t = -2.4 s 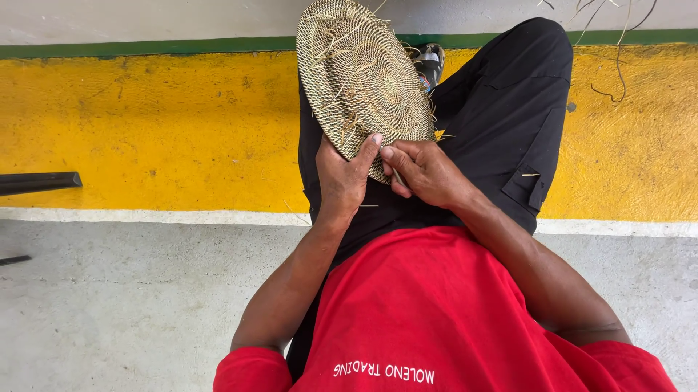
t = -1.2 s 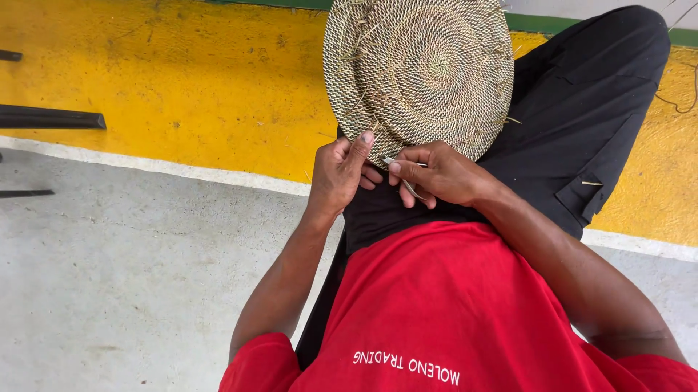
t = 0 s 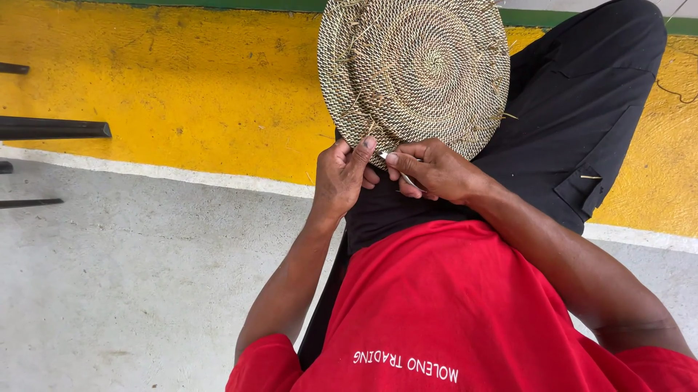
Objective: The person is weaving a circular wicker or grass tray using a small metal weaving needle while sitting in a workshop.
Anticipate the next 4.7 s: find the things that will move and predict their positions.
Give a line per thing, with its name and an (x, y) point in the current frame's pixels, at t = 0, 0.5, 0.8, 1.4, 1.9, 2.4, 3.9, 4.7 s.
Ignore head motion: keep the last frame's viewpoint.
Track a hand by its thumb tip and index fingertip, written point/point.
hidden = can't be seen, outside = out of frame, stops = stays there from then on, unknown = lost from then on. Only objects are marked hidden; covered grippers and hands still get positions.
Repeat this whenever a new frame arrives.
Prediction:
small metal nippers: (399, 170) (399, 172) (402, 170) (404, 166) (404, 168) (403, 159) (401, 167) (442, 121)
left hand: (372, 140)/(373, 154) (379, 145)/(378, 151) (371, 141)/(371, 152) (374, 144)/(372, 155) (383, 142)/(378, 150) (374, 143)/(375, 153) (376, 150)/(374, 160) (326, 85)/(350, 91)
right hand: (389, 156)/(397, 182) (387, 155)/(394, 183) (396, 158)/(398, 183) (395, 151)/(398, 179) (393, 149)/(397, 178) (396, 153)/(393, 174) (393, 151)/(393, 177) (433, 124)/(429, 140)

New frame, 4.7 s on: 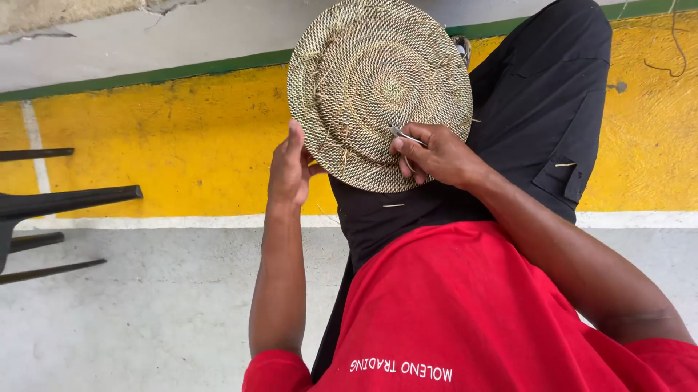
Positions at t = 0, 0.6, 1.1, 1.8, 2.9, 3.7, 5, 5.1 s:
round woven grass tray: (381, 95) (350, 93) (355, 98) (358, 98) stops
small metal nippers: (405, 139) (397, 180) (376, 189) (380, 194) (377, 188) stops
left hand: (295, 127)/(320, 128) (314, 144)/(328, 145) (336, 166)/(338, 170) (346, 174)/(349, 182) (348, 174)/(349, 179) (351, 174)/(347, 183) (350, 171)/(350, 179) (350, 170)/(351, 178)
right hand: (397, 144)/(398, 158) (388, 179)/(391, 195) (365, 192)/(376, 208) (367, 193)/(374, 209) (364, 190)/(376, 206) (363, 184)/(379, 205) (358, 176)/(373, 198) (357, 177)/(373, 199)

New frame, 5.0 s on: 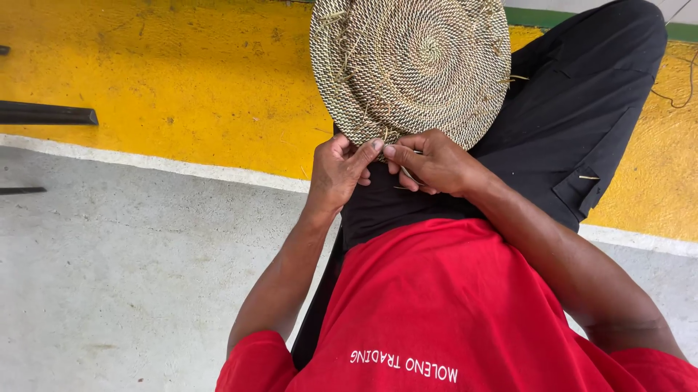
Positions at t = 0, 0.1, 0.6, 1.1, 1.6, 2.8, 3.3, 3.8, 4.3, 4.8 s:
small metal nippers: (402, 166) (402, 166) (403, 156) (404, 161) (404, 163) (403, 162) (400, 156) (399, 160) (414, 173) (418, 156)
left hand: (379, 141)/(373, 149) (379, 139)/(375, 148) (374, 138)/(373, 149) (376, 139)/(375, 150) (381, 137)/(376, 149) (382, 135)/(373, 151) (373, 133)/(373, 151) (375, 135)/(371, 156) (373, 137)/(369, 151) (377, 134)/(373, 112)
right hand: (388, 148)/(397, 174) (386, 149)/(396, 176) (395, 147)/(397, 170) (396, 147)/(399, 172) (395, 144)/(400, 173) (394, 144)/(399, 172) (391, 150)/(394, 172) (390, 148)/(394, 174) (402, 155)/(407, 179) (409, 159)/(407, 176)

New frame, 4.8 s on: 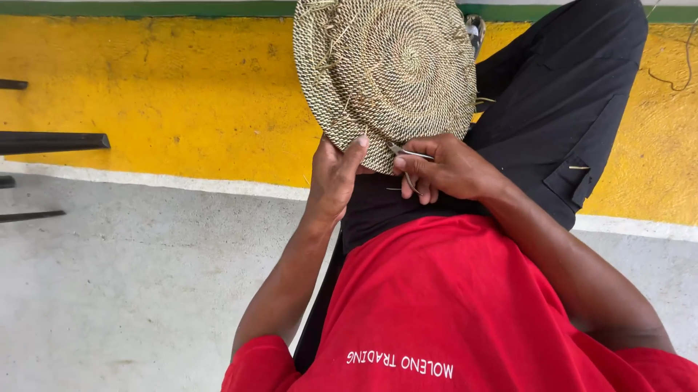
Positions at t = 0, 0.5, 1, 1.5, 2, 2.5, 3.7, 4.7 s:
left hand: (364, 138)/(360, 118) (363, 141)/(360, 126) (364, 138)/(365, 138) (372, 136)/(377, 140) (381, 141)/(384, 149) (383, 141)/(382, 142) (375, 135)/(382, 154) (360, 134)/(376, 156)
right hand: (398, 161)/(398, 178) (411, 145)/(413, 171) (387, 160)/(395, 176) (401, 156)/(403, 172) (404, 154)/(407, 178) (400, 149)/(405, 177) (400, 150)/(405, 174) (392, 156)/(398, 182)

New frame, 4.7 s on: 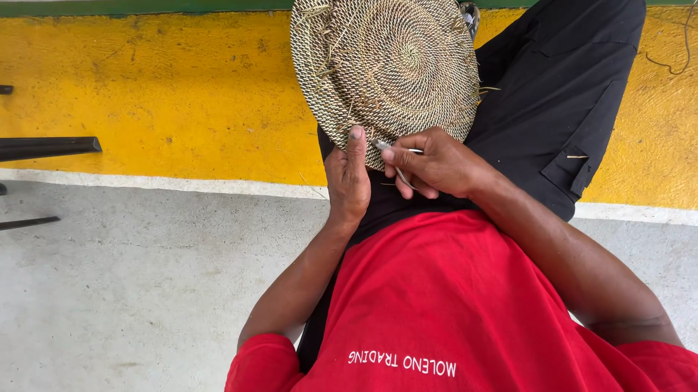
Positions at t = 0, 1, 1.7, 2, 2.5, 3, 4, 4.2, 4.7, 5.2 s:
round woven grass tray: (386, 65) (387, 64) (387, 65) (387, 64) (387, 63) (384, 64) (418, 63) (419, 67) outside (376, 41)
small metal nippers: (396, 156) (396, 153) (396, 149) (395, 150) (392, 150) (392, 150) (445, 105) (459, 110) (556, 89) (458, 151)
left hand: (353, 131)/(371, 153) (359, 133)/(375, 152) (356, 133)/(370, 154) (356, 134)/(374, 151) (358, 135)/(374, 151) (358, 133)/(373, 154) (307, 88)/(336, 87) (354, 60)/(362, 51) outside (293, 98)/(301, 72)
right hand: (387, 152)/(394, 178) (385, 145)/(389, 171) (387, 146)/(387, 169) (387, 146)/(387, 167) (385, 144)/(384, 169) (383, 143)/(385, 170) (430, 118)/(423, 107) (445, 113)/(436, 106) (544, 85)/(529, 88) (463, 130)/(449, 142)

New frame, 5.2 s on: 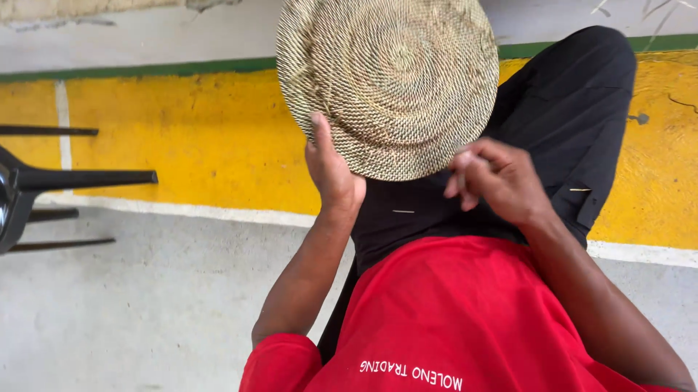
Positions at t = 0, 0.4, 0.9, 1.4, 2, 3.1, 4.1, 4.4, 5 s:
round woven grass tray: (387, 71) (379, 90) (384, 89) (384, 88) (386, 90) (387, 90) (378, 94) (375, 105) (377, 101)
small metal nippers: (464, 170) (391, 193) (394, 188) (394, 187) (395, 192) (394, 189) (421, 179) (411, 184) (405, 171)
left hand: (312, 119)/(321, 98) (322, 147)/(335, 133) (355, 167)/(363, 173) (361, 172)/(364, 173) (364, 171)/(365, 173) (361, 168)/(366, 178) (356, 171)/(357, 174) (351, 168)/(350, 154) (364, 153)/(376, 160)
right hand: (467, 150)/(456, 161) (381, 195)/(385, 206) (384, 186)/(388, 199) (386, 184)/(387, 198) (383, 181)/(388, 199) (383, 177)/(389, 198) (405, 181)/(412, 195) (400, 187)/(403, 194) (393, 178)/(404, 190)

